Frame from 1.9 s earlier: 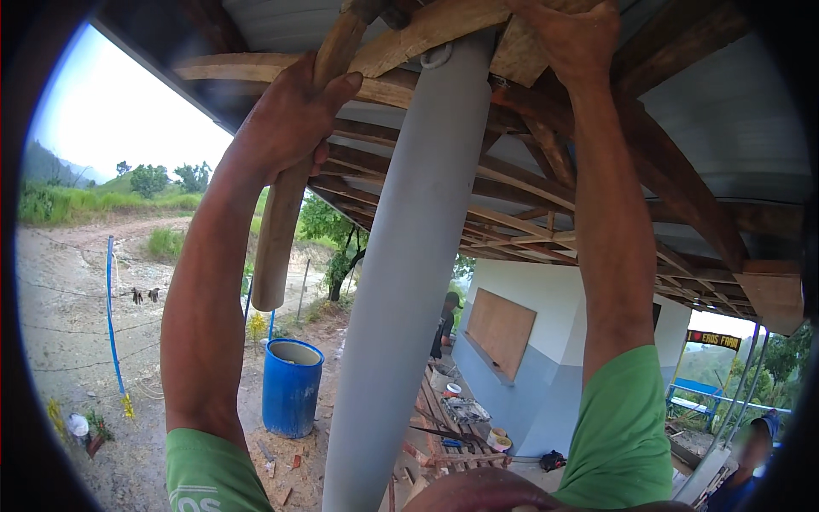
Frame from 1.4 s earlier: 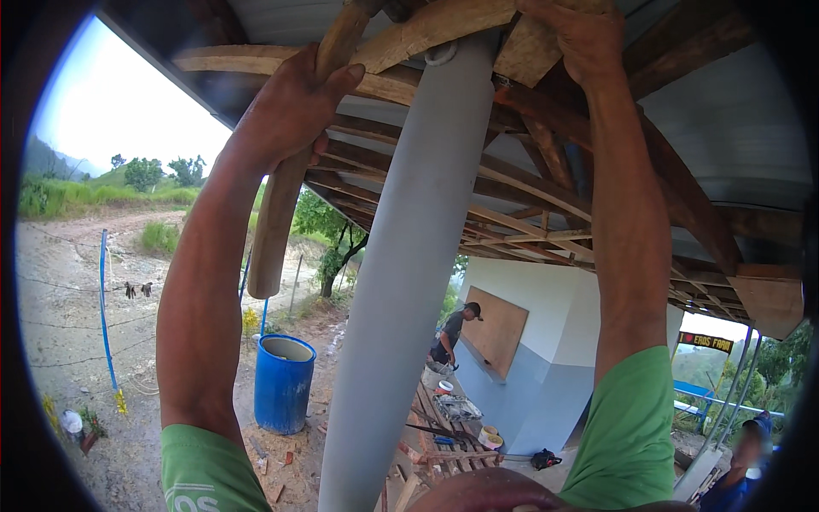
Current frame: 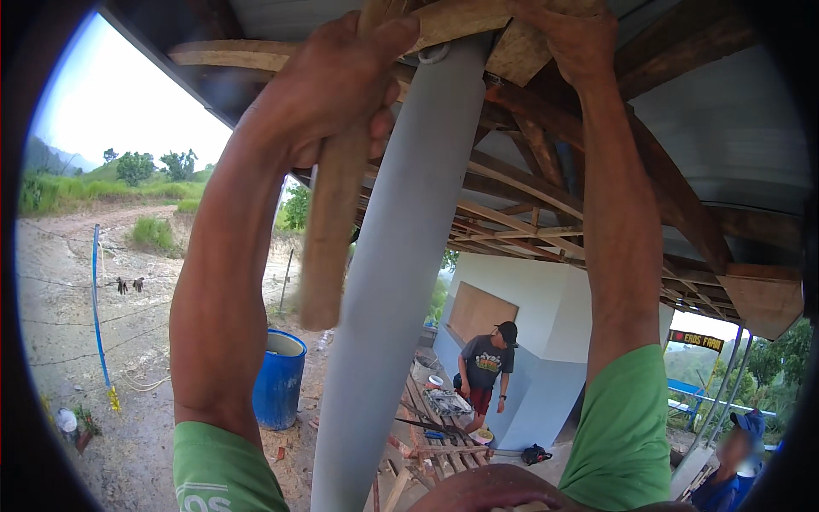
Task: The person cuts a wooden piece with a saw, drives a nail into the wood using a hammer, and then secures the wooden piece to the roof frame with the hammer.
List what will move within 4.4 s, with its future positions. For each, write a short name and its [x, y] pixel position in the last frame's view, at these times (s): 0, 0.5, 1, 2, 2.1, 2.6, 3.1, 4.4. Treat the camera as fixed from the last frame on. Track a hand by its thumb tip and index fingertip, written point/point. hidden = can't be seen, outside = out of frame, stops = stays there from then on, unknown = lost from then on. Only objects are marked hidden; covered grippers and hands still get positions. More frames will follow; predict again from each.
claw hammer with wooden handle: [351, 122] [372, 125] [340, 133] [273, 85] [336, 122] [352, 119] [336, 132] [253, 173]
left hand: [422, 23]/[393, 48] [423, 18]/[414, 50] [392, 15]/[377, 42] [339, 0]/[350, 36] [369, 13]/[372, 49] [412, 17]/[406, 47] [371, 15]/[381, 55] [284, 105]/[268, 115]
right hand: outside outside outside outside outside outside outside [406, 42]/[413, 29]

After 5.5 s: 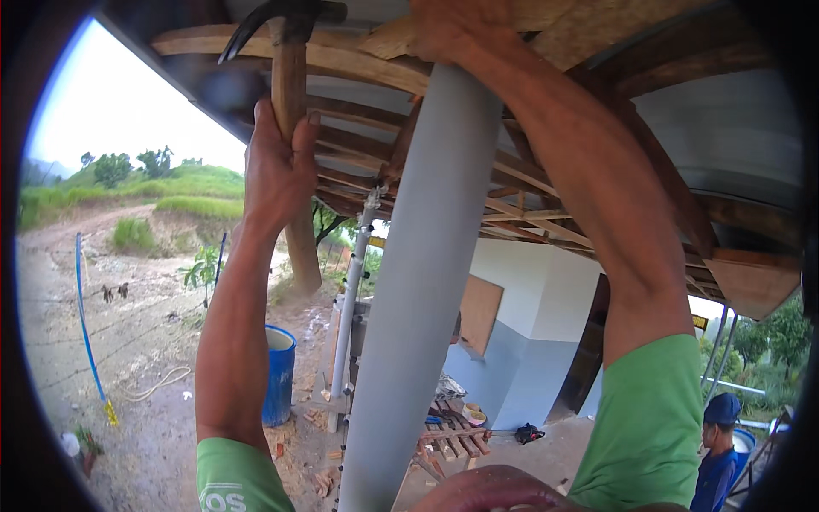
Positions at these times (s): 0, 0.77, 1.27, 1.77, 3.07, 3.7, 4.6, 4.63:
claw hammer with wooden handle: [290, 143] [262, 121] [213, 82] [235, 82] [230, 80] [292, 257] [344, 212] [344, 218]
left hand: [313, 117]/[295, 118] [300, 44]/[280, 37] outside outside outside [283, 197]/[296, 210] [341, 162]/[353, 172] [336, 165]/[348, 173]
right hand: [438, 25]/[441, 22] [440, 24]/[445, 22] [441, 28]/[445, 28] [438, 23]/[446, 25] [445, 28]/[451, 24] [452, 30]/[457, 22] stops

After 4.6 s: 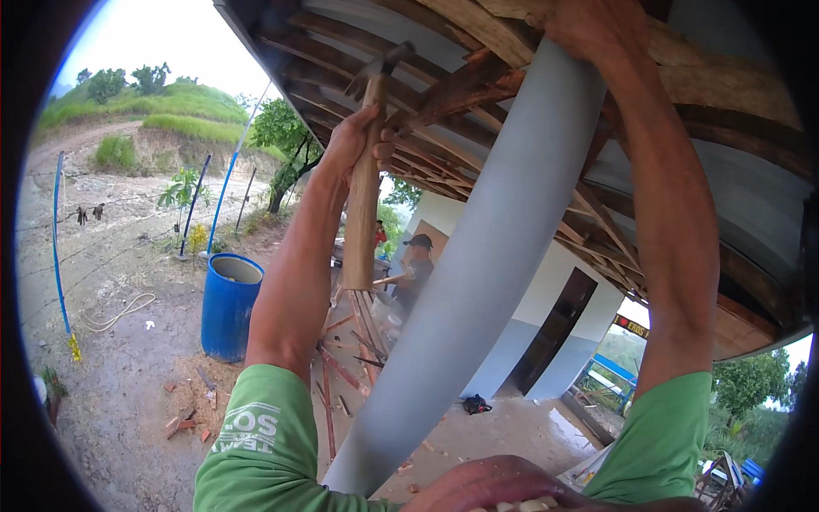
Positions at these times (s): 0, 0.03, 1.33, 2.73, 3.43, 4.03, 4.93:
claw hammer with wooden handle: [367, 160] [365, 167] [374, 157] [318, 72] [280, 40] [350, 16] [329, 72]
left hand: [377, 105]/[388, 118] [369, 107]/[380, 118] [396, 108]/[399, 118] [382, 17]/outside outside outside outside
right hand: [565, 16]/[571, 5] [559, 18]/[566, 8] [558, 13]/[561, 3] [540, 5]/[544, 6] [551, 11]/[555, 8] [548, 6]/[552, 12] outside

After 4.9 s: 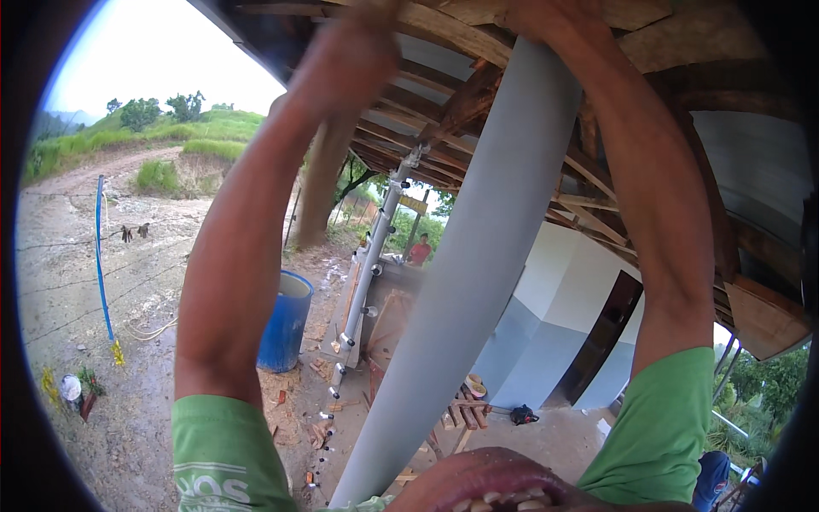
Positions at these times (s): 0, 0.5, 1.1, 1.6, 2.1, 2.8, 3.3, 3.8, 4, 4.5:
claw hammer with wooden handle: [346, 92] [342, 103] [341, 95] [503, 61] [523, 78] outside [522, 49] [514, 57] outside [312, 89]
left hand: [330, 22]/[325, 11] [375, 27]/[350, 8] [402, 36]/[375, 46] outside outside unknown
right hand: outside outside [632, 19]/[644, 8] unknown

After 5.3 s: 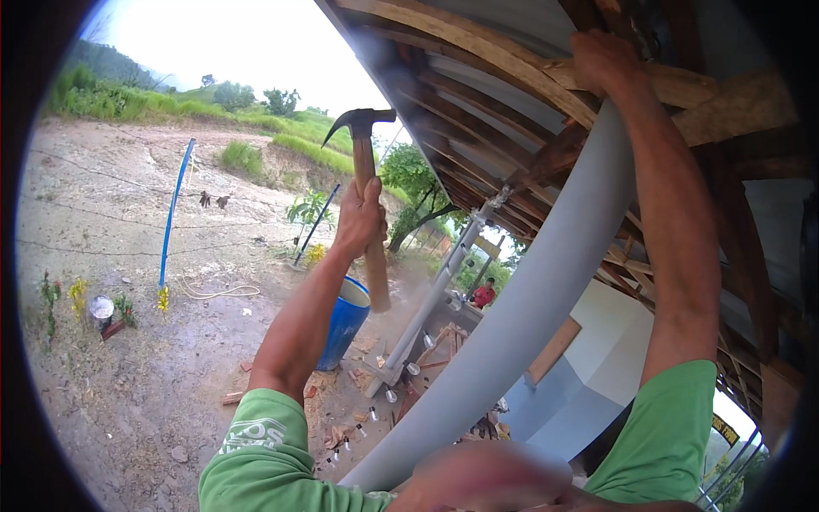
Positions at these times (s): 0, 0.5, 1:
claw hammer with wooden handle: [367, 202] [429, 125] [412, 164]
left hand: [381, 173]/[377, 184] [456, 111]/[449, 103] [443, 146]/[433, 137]
right hand: [583, 71]/[581, 56] [594, 74]/[596, 72] [596, 66]/[599, 63]

